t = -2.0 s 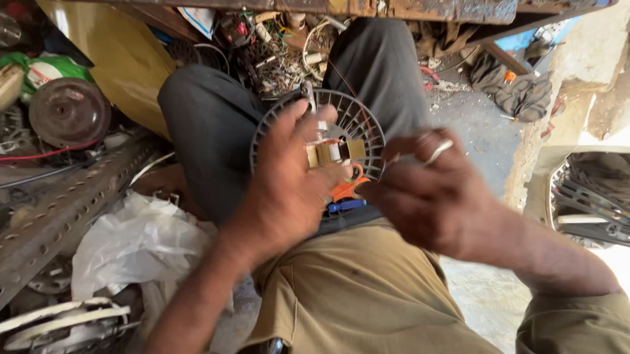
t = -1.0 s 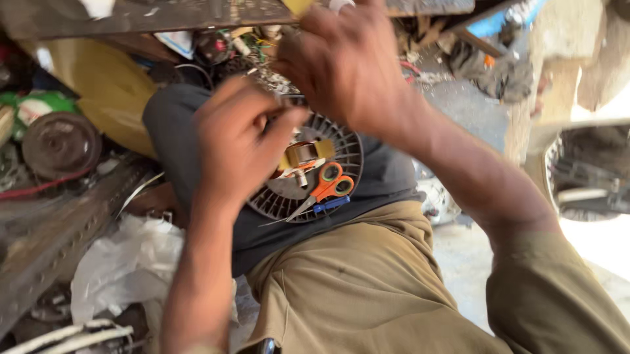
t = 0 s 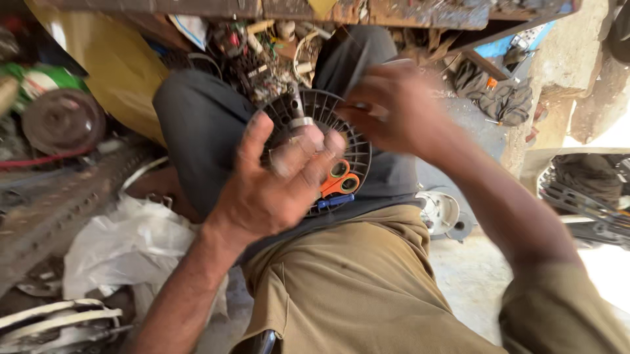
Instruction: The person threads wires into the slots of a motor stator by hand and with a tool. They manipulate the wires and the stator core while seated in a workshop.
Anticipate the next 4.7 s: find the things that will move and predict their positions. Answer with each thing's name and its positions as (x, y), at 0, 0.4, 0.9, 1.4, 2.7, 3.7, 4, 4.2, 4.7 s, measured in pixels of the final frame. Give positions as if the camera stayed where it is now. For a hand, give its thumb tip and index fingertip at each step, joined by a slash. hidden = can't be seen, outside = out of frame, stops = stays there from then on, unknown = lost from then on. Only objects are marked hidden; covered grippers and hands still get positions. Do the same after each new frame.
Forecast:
thin copper wire: (340, 106) (330, 86) (323, 128) (340, 92) (352, 109) (332, 100) (329, 146) (360, 137) (332, 151)
motor stator with shaft: (307, 146) (311, 151) (308, 150) (328, 151) (322, 155) (336, 149) (311, 161) (324, 150) (323, 151)
left hand: (323, 170)/(317, 155) (307, 116)/(310, 107) (317, 114)/(311, 109) (338, 117)/(328, 112) (327, 118)/(322, 105) (332, 167)/(333, 159) (316, 128)/(311, 119) (326, 172)/(332, 159) (310, 132)/(317, 124)
right hand: (349, 118)/(355, 109) (364, 176)/(357, 166) (337, 151)/(338, 141) (341, 89)/(345, 86) (377, 105)/(384, 94) (339, 110)/(340, 103) (339, 173)/(339, 165) (371, 160)/(365, 151) (358, 184)/(358, 174)

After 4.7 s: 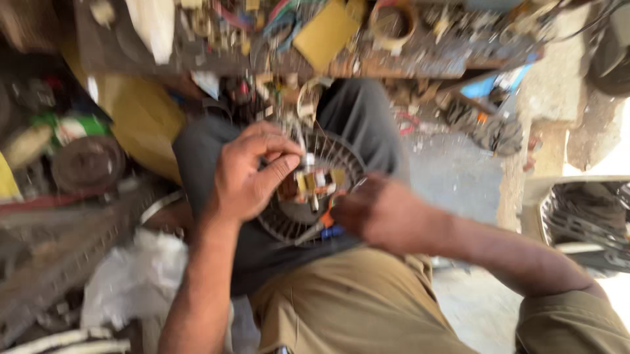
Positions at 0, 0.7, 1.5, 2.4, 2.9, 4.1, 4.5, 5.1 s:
thin copper wire: (323, 182) (356, 177) (303, 144) (304, 131) (350, 167) (348, 175) (319, 139) (315, 132)
motor stator with shaft: (314, 182) (322, 172) (311, 185) (304, 183) (309, 179) (315, 183) (302, 186) (302, 182)
left hand: (302, 166)/(307, 159) (316, 189)/(317, 175) (309, 183)/(303, 171) (300, 192)/(297, 187) (311, 196)/(316, 183) (313, 198)/(317, 187) (308, 158)/(303, 153) (312, 152)/(303, 146)
right hand: (350, 211)/(349, 201) (372, 194)/(361, 184) (309, 147)/(309, 142) (312, 142)/(311, 139) (358, 167)/(356, 163) (354, 189)/(352, 183) (326, 180)/(328, 175) (331, 169)/(326, 158)

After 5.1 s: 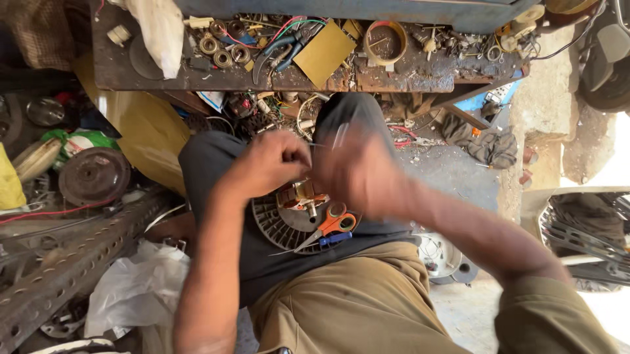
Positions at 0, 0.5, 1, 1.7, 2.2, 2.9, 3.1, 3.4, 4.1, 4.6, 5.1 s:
thin copper wire: (317, 146) (317, 136) (323, 120) (327, 118) (329, 117) (322, 173) (320, 190) (325, 146) (336, 125) (317, 179) (314, 142)
motor stator with shaft: (303, 193) (315, 190) (321, 192) (314, 186) (321, 178) (312, 200) (310, 192) (319, 186) (313, 188) (303, 195) (312, 194)
left hand: (313, 164)/(305, 159) (321, 169)/(313, 163) (322, 193)/(316, 186) (314, 171)/(309, 164) (325, 192)/(324, 183) (317, 180)/(310, 174) (301, 176)/(301, 169) (320, 200)/(319, 190) (316, 211)/(315, 201) (306, 169)/(303, 164) (314, 162)/(309, 158)
right hand: (332, 181)/(327, 169) (326, 141)/(326, 136) (320, 155)/(322, 152) (319, 140)/(320, 132) (326, 151)/(325, 143) (311, 148)/(311, 143) (340, 214)/(340, 210) (327, 154)/(331, 149) (344, 182)/(335, 180) (333, 207)/(333, 197) (316, 140)/(315, 137)

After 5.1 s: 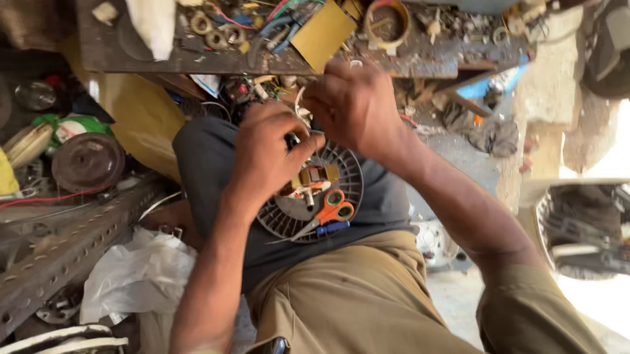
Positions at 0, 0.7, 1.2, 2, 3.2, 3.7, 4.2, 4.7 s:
thin copper wire: (313, 123) (314, 139) (313, 125) (320, 174) (321, 171) (317, 138) (316, 133) (316, 127)
left hand: (313, 144)/(307, 140) (310, 158)/(303, 153) (317, 158)/(309, 152) (307, 151)/(306, 142) (299, 153)/(301, 147) (314, 143)/(307, 136) (322, 157)/(316, 148) (315, 187)/(315, 173)
right hand: (315, 121)/(314, 117) (328, 174)/(332, 168) (318, 127)/(316, 125) (342, 203)/(343, 198) (337, 202)/(337, 197) (326, 144)/(331, 136) (319, 113)/(324, 110) (319, 142)/(319, 135)

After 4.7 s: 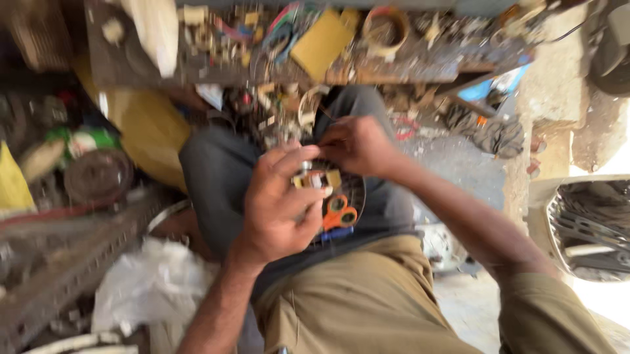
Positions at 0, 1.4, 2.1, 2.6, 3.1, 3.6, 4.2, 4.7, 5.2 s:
thin copper wire: (321, 133) (321, 143) (332, 96) (333, 113) (328, 129) (344, 101) (329, 185) (327, 171) (327, 131)
motor stator with shaft: (315, 181) (314, 187) (322, 185) (337, 182) (328, 186) (327, 185) (324, 189) (313, 192) (330, 190)
left hand: (320, 194)/(320, 180) (318, 153)/(309, 144) (330, 209)/(327, 196) (341, 212)/(338, 181) (326, 161)/(320, 157) (328, 208)/(326, 194) (314, 171)/(310, 161) (323, 163)/(317, 155) (331, 160)/(322, 153)
right hand: (323, 148)/(323, 141) (330, 156)/(330, 152) (329, 150)/(327, 143) (317, 158)/(323, 151) (331, 130)/(331, 127) (370, 192)/(359, 186) (362, 221)/(363, 213) (340, 190)/(338, 185) (336, 131)/(332, 127)

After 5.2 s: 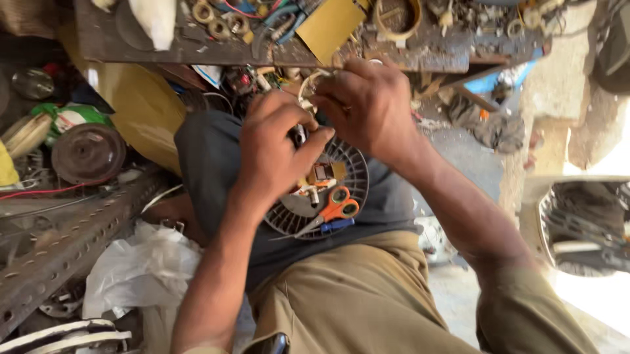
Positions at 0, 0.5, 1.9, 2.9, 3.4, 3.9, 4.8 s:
thin copper wire: (317, 116) (301, 136) (314, 126) (328, 95) (350, 156) (325, 121) (300, 132)
motor stator with shaft: (320, 176) (312, 186) (315, 181) (316, 169) (319, 165) (318, 172) (310, 181)
left hand: (321, 146)/(312, 138) (312, 176)/(307, 167) (317, 141)/(306, 138) (316, 187)/(315, 176) (317, 188)/(322, 177) (308, 165)/(307, 154) (305, 166)/(304, 158)
right hand: (327, 116)/(323, 112) (312, 141)/(309, 134) (323, 128)/(325, 122) (332, 143)/(333, 139) (355, 179)/(350, 168) (355, 206)/(352, 195) (310, 128)/(305, 122)

